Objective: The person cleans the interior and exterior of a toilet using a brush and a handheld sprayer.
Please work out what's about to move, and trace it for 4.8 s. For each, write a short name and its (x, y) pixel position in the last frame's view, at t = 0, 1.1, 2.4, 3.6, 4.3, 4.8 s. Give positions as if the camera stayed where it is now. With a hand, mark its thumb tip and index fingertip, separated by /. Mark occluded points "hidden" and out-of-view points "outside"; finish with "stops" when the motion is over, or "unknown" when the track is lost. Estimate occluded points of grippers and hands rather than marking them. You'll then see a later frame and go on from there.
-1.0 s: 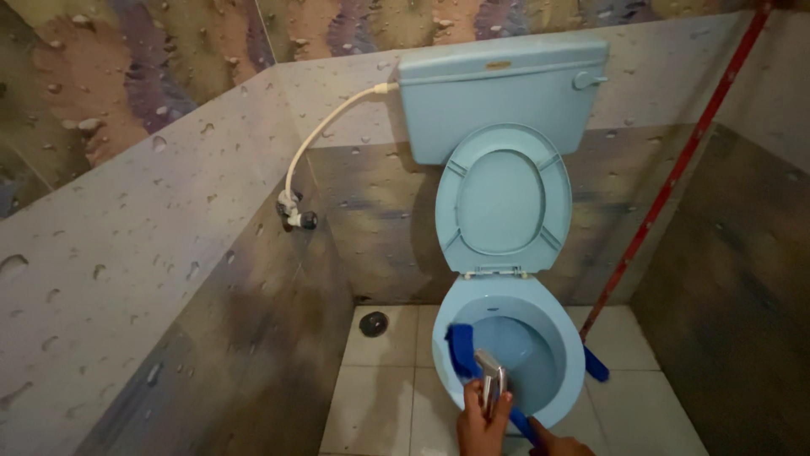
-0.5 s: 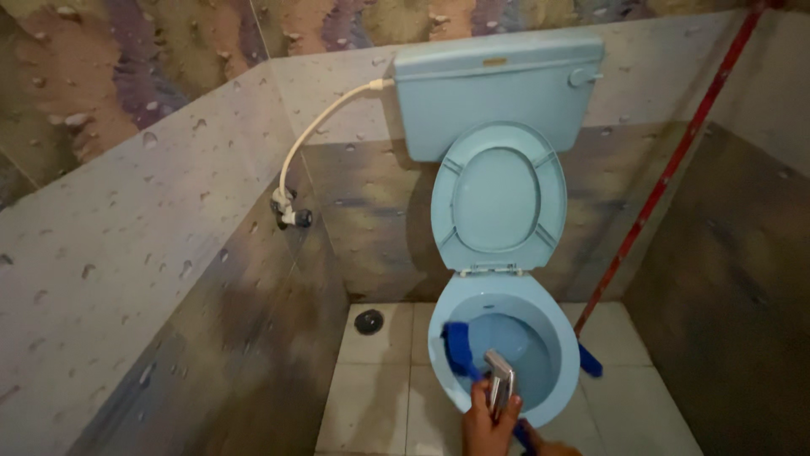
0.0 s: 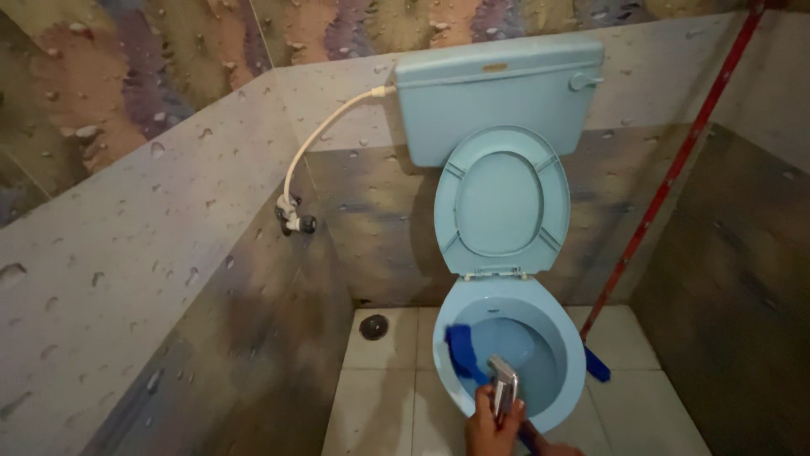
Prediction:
blue toilet brush: (480, 376) (503, 391) (528, 340) (522, 359) (545, 352) (510, 346)
chrome handheld sprayer: (504, 386) (482, 380) (492, 388) (492, 392) (521, 397) (492, 387)
left hand: (520, 404)/(495, 387) (499, 396)/(478, 387) (509, 403)/(486, 391) (516, 404)/(495, 393) (545, 422)/(527, 387) (517, 409)/(504, 390)
right hand: (519, 427)/(516, 410) (545, 442)/(542, 416) (556, 392)/(555, 370) (540, 406)/(548, 378) (528, 405)/(552, 381) (496, 420)/(524, 396)

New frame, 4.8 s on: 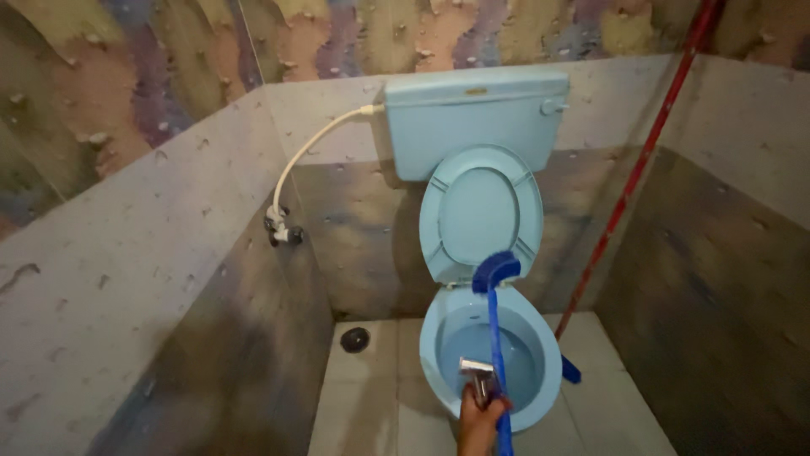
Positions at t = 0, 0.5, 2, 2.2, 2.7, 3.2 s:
blue toilet brush: (496, 342) (478, 340) (457, 338) (454, 358) (466, 354) (454, 342)
chrome handheld sprayer: (481, 380) (461, 376) (470, 386) (474, 381) (480, 389) (457, 383)
left hand: (504, 399)/(492, 382) (485, 389)/(474, 371) (492, 387)/(467, 366) (488, 394)/(460, 379) (500, 403)/(468, 383) (482, 389)/(449, 374)
right hand: (485, 410)/(510, 387) (456, 392)/(476, 368) (494, 403)/(496, 374) (508, 415)/(504, 382) (498, 406)/(491, 383) (491, 398)/(487, 369)

